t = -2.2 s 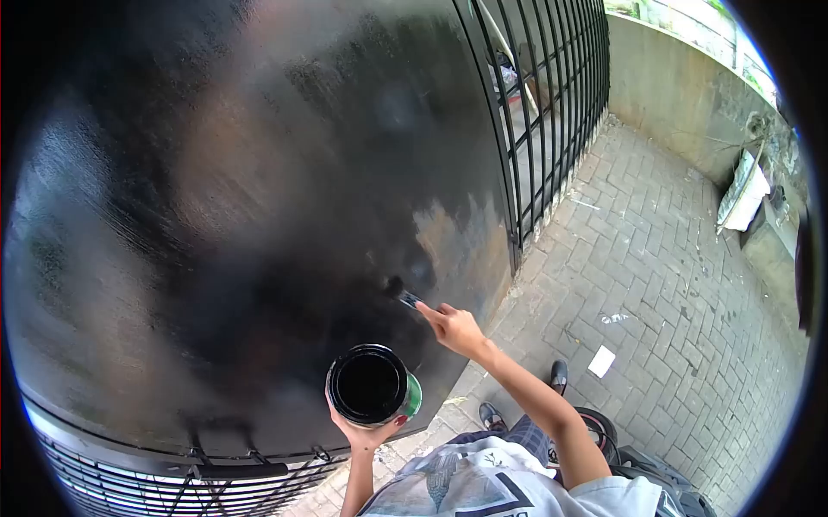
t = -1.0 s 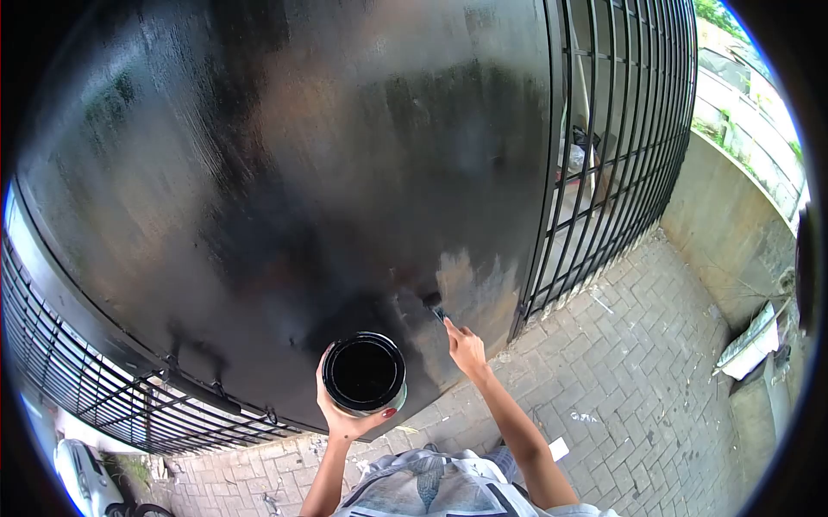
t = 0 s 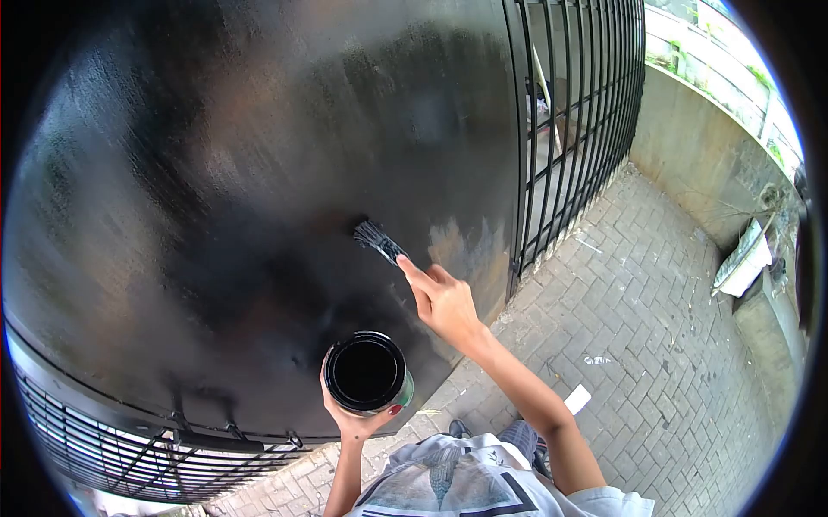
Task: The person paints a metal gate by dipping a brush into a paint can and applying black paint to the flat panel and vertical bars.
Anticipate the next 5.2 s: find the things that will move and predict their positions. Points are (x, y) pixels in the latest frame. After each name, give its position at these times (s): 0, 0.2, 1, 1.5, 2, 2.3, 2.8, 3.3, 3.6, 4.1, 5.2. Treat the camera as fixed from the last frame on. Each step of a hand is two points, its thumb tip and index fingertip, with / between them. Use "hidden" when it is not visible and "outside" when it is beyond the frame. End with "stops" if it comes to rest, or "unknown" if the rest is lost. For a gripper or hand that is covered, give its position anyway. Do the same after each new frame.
paintbrush: (386, 247) (409, 294) (434, 293) (435, 275) (415, 252) (447, 314) (420, 285) (406, 238) (429, 303) (406, 257) (424, 295)
right hand: (416, 286)/(402, 256) (433, 318)/(419, 297) (452, 315)/(443, 300) (452, 301)/(444, 283) (439, 291)/(430, 261) (460, 334)/(452, 318) (438, 312)/(429, 291) (435, 283)/(423, 254) (447, 322)/(439, 307) (429, 292)/(420, 266) (435, 313)/(431, 302)

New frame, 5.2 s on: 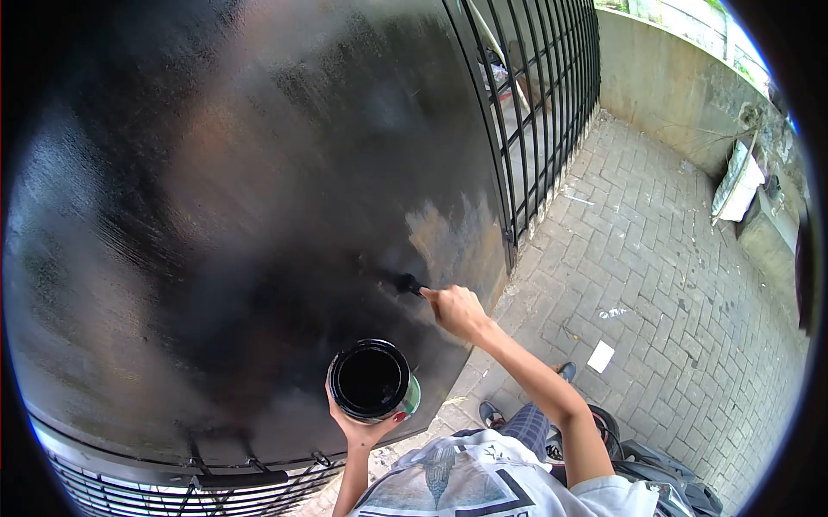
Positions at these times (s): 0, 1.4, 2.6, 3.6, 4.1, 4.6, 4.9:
open can of black paint: (373, 381) (373, 384) (374, 384) (379, 383) (382, 382) (383, 375) (388, 371)
paintbrush: (415, 287) (394, 280) (440, 305) (379, 271) (458, 297) (411, 368) (399, 372)
right hand: (430, 302)/(424, 292) (418, 297)/(403, 283) (458, 319)/(444, 306) (419, 304)/(400, 282) (482, 315)/(472, 303) (477, 380)/(445, 361) (458, 383)/(429, 366)

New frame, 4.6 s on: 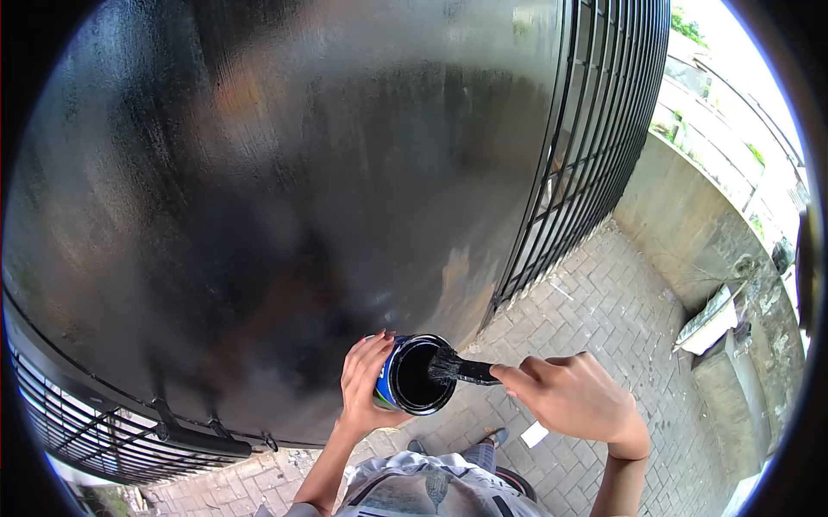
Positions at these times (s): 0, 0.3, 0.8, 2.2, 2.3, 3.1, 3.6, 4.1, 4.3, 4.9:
open can of black paint: (415, 375) (420, 373) (430, 381) (379, 385) (378, 385) (384, 384) (380, 381) stops
paintbrush: (471, 371) (454, 373) (450, 384) (428, 278) (417, 303) (425, 339) (423, 335) (441, 248) (419, 310) (423, 278)
left hand: (420, 398)/(394, 347) (422, 396)/(402, 346) (432, 404)/(417, 357) (401, 418)/(352, 358) (400, 418)/(352, 358) (405, 417)/(357, 356) (401, 413)/(353, 354) (401, 412)/(350, 351) stops
right hand: (524, 391)/(505, 371) (505, 392)/(484, 373) (464, 383)/(465, 383) (445, 323)/(445, 294) (434, 336)/(431, 313) (437, 361)/(431, 340) (437, 357)/(433, 342) (453, 298)/(451, 273) (435, 342)/(429, 323) (441, 311)/(436, 294)

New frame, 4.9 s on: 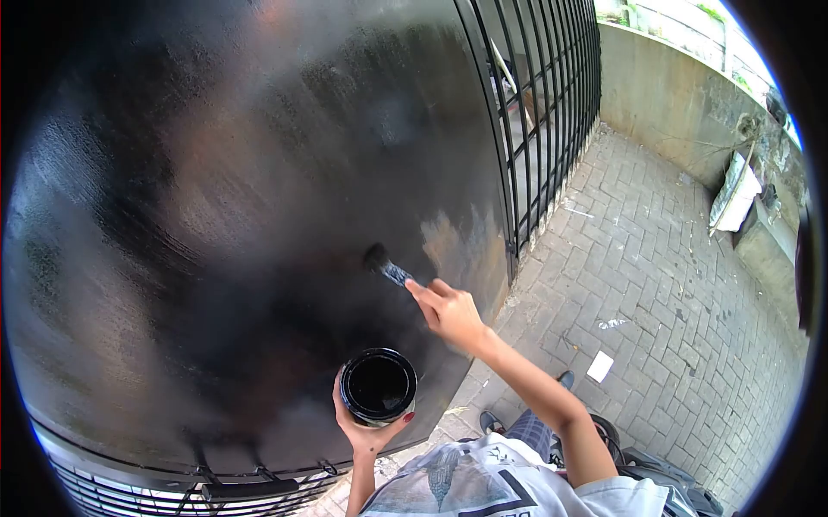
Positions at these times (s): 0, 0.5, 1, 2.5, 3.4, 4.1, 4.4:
open can of black paint: (378, 388) (376, 391) (386, 392) (400, 379) (410, 365) (418, 355) (450, 326)
paintbrush: (393, 271) (367, 227) (426, 296) (422, 234) (426, 204) (437, 216) (507, 263)
left hand: (411, 416)/(344, 369) (410, 418)/(342, 373) (418, 420)/(352, 374) (431, 410)/(366, 361) (443, 397)/(376, 345) (453, 383)/(381, 339) (486, 345)/(414, 315)
right hand: (425, 298)/(412, 283) (409, 267)/(393, 249) (456, 324)/(443, 305) (453, 248)/(443, 239) (453, 232)/(444, 216) (464, 245)/(455, 235) (526, 270)/(520, 266)

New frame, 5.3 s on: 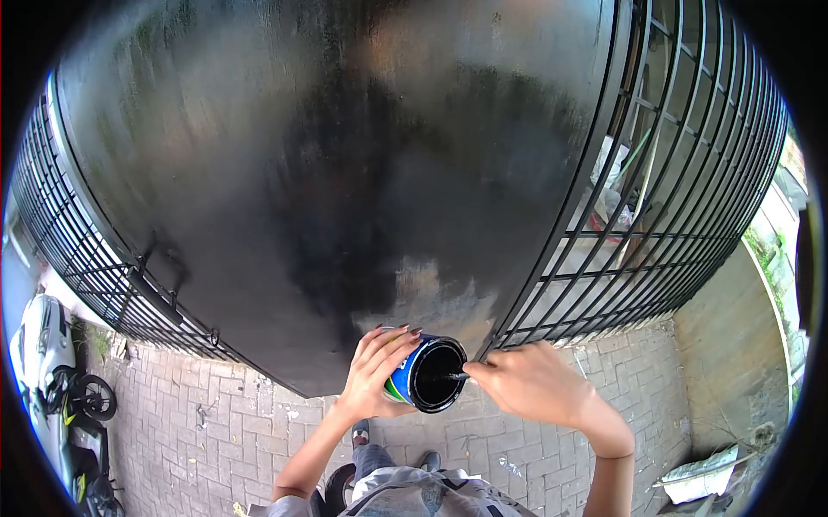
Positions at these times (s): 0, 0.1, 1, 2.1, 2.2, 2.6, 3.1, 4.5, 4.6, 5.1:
open can of black paint: (426, 374) (425, 377) (368, 363) (342, 361) (338, 360) (331, 359) (318, 369) (347, 368) (346, 369) (339, 369)
paintbrush: (455, 376) (452, 383) (433, 343) (418, 311) (423, 339) (415, 274) (410, 298) (440, 271) (441, 263) (442, 281)
left hand: (419, 396)/(417, 344) (421, 403)/(416, 348) (384, 395)/(347, 339) (359, 394)/(322, 338) (356, 393)/(320, 336) (342, 395)/(311, 335) (330, 401)/(300, 343) (358, 402)/(329, 342) (357, 402)/(327, 342) (351, 402)/(322, 344)
right hand: (498, 386)/(489, 375) (483, 387)/(480, 383) (444, 364)/(445, 349) (423, 334)/(421, 318) (425, 350)/(423, 336) (416, 311)/(422, 289) (411, 319)/(413, 303) (441, 307)/(444, 286) (442, 303)/(447, 282) (445, 312)/(446, 298)

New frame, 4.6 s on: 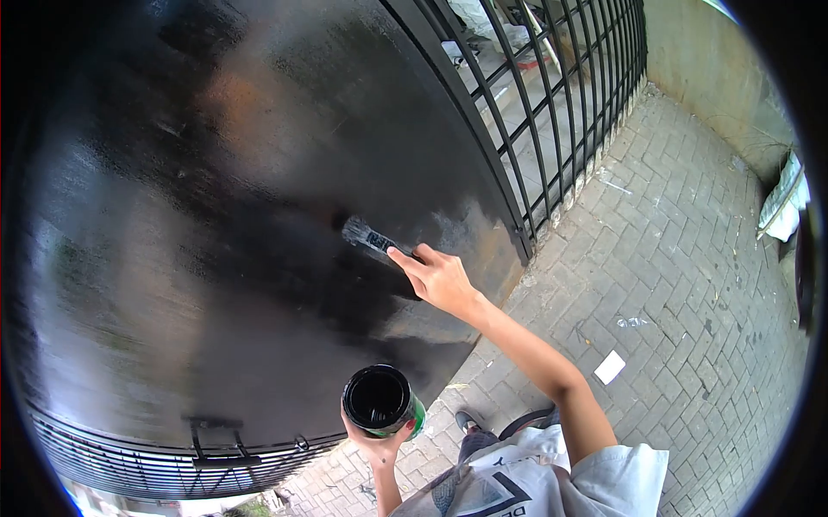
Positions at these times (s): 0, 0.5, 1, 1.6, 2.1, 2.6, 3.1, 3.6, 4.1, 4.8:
open can of black paint: (383, 402) (377, 407) (381, 405) (381, 412) (377, 420) (373, 419) (368, 420) (369, 417) (380, 413) (375, 411)
paintbrush: (375, 240) (400, 249) (459, 274) (455, 284) (389, 260) (362, 248) (409, 288) (394, 282) (395, 237) (390, 240)
left hand: (414, 423)/(351, 392) (410, 427)/(348, 398) (413, 425)/(352, 394) (412, 432)/(350, 402) (408, 440)/(346, 411) (404, 439)/(342, 411) (399, 438)/(338, 413) (401, 435)/(337, 407) (410, 434)/(347, 404) (404, 430)/(342, 401)
right hand: (412, 271)/(394, 252) (428, 272)/(417, 259) (468, 286)/(461, 281) (459, 294)/(452, 290) (413, 284)/(397, 266) (392, 279)/(377, 259) (432, 304)/(422, 294) (418, 304)/(402, 285) (424, 267)/(409, 248) (414, 266)/(401, 248)

